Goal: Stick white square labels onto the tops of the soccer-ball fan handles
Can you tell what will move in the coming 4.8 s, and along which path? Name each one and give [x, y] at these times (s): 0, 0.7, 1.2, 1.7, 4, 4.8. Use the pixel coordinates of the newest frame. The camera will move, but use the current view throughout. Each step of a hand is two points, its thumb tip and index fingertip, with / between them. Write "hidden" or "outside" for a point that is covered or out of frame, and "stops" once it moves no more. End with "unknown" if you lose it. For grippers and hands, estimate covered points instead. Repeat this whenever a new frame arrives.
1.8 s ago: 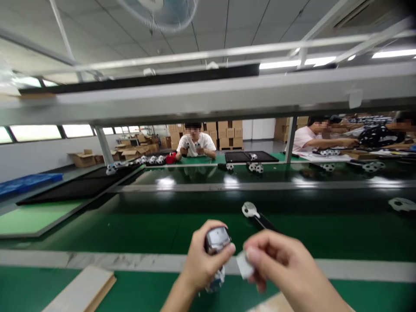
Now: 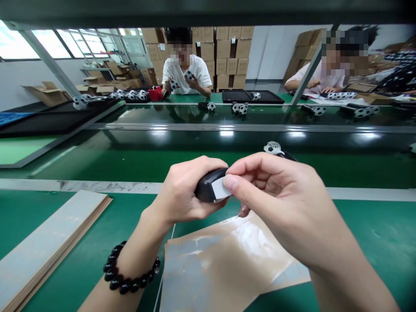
soccer-ball fan with black handle: [212, 186] [217, 188] [201, 197] [223, 164] [282, 122] [282, 122]
soccer-ball fan with black handle: hidden hidden hidden [161, 139] [182, 160] [207, 180]
white square label: [222, 188] [228, 189] [198, 199] [238, 158] hidden hidden
left hand: [223, 190]/[226, 175] [227, 193]/[230, 180] [219, 202]/[219, 190] [198, 170]/[195, 141] [195, 155]/[185, 148] [222, 177]/[219, 163]
right hand: [223, 182]/[225, 187] [235, 169]/[223, 182] [195, 193]/[188, 175] [227, 162]/[226, 156] [229, 145]/[228, 174] [215, 147]/[228, 175]

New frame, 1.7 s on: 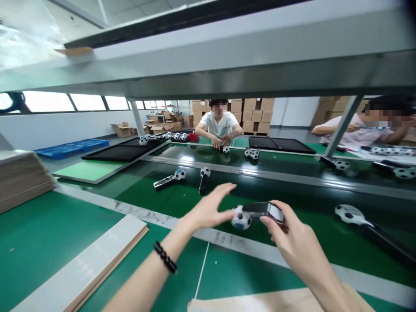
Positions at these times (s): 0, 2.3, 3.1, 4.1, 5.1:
soccer-ball fan with black handle: [259, 214] outside stops
soccer-ball fan with black handle: [205, 179] [224, 204] [247, 230] [249, 231] [254, 250]
white square label: hidden [270, 230] [264, 229] [263, 233] [259, 253]
left hand: [233, 215]/[231, 185] [244, 209]/[234, 199] [267, 234]/[265, 220] [266, 234]/[267, 221] [286, 274]/[280, 241]
right hand: [264, 215]/[262, 206] [284, 217]/[273, 232] [268, 212]/[275, 236] [263, 217]/[273, 237] [263, 226]/[251, 226]

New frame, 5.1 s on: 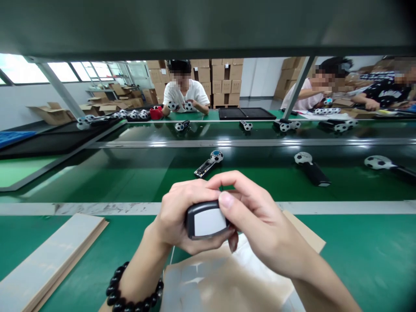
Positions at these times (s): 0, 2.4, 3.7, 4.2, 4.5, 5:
soccer-ball fan with black handle: [207, 220] [298, 160] stops
soccer-ball fan with black handle: [209, 164] [200, 175] [238, 209] [242, 209] [247, 207] [244, 181]
white square label: hidden hidden [244, 211] [246, 210] [234, 205] [231, 179]
left hand: [235, 234]/[229, 205] [224, 179]/[214, 161] [253, 217]/[257, 198] [255, 215]/[253, 195] [254, 224]/[252, 171] [248, 194]/[242, 174]

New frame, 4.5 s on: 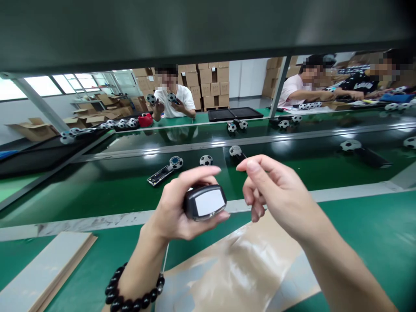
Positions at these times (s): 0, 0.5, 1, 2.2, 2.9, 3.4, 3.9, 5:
soccer-ball fan with black handle: [205, 202] [225, 179] [202, 167] [214, 180] stops
soccer-ball fan with black handle: [165, 171] [165, 171] [165, 171] [165, 191] [113, 206] [67, 201] hidden hidden
soccer-ball fan with black handle: [206, 162] [206, 162] [206, 162] [270, 229] [261, 229] stops
white square label: [209, 203] [216, 180] hidden hidden hidden hidden hidden hidden
white square label: hidden hidden hidden hidden hidden hidden [202, 202] [196, 222]
left hand: [232, 220]/[222, 170] [233, 192]/[226, 173] [205, 171]/[206, 165] [131, 162]/[156, 172] [123, 167]/[141, 166] [124, 159]/[133, 157] [152, 196]/[165, 168] [216, 223]/[206, 201]
right hand: [233, 166]/[232, 178] [237, 189]/[234, 193] [256, 202]/[250, 206] [304, 239]/[300, 238] unknown

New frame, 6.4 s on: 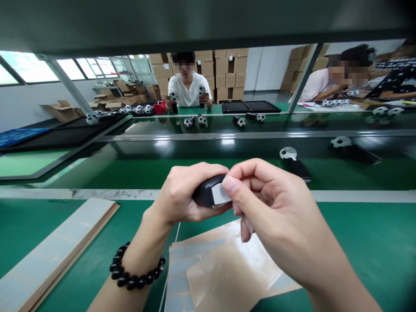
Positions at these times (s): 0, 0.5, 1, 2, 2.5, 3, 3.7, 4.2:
soccer-ball fan with black handle: [211, 192] [219, 192] [222, 170] [208, 185] [208, 178] [251, 152] [281, 156] [281, 156]
soccer-ball fan with black handle: [273, 215] [273, 215] [275, 205] [381, 228] stops
sheet of white labels: [185, 264] [185, 264] [185, 264] [248, 269] [236, 252] stops
white square label: [221, 193] [214, 192] [224, 177] hidden hidden hidden hidden hidden
left hand: [234, 198]/[229, 178] [233, 209]/[228, 181] [224, 180]/[228, 173] outside [212, 193]/[208, 187] [248, 165]/[248, 163] [289, 269]/[282, 225] [248, 278]/[262, 239]
right hand: [222, 178]/[226, 198] [199, 194]/[209, 177] [280, 216]/[281, 204] unknown

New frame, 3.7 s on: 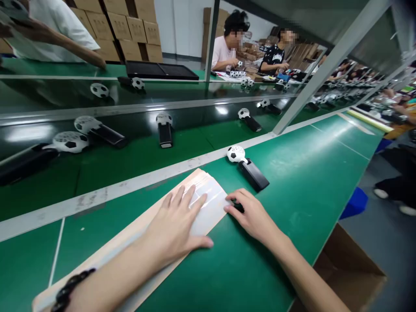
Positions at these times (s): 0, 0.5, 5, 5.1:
soccer-ball fan with black handle: hidden hidden [12, 144] [7, 157]
left hand: [205, 226]/[200, 192] [175, 256]/[183, 214] [73, 153]/[55, 115] [74, 180]/[39, 131]
right hand: [228, 206]/[225, 202] [220, 234]/[216, 224] [206, 174]/[201, 163] [139, 143]/[145, 158]

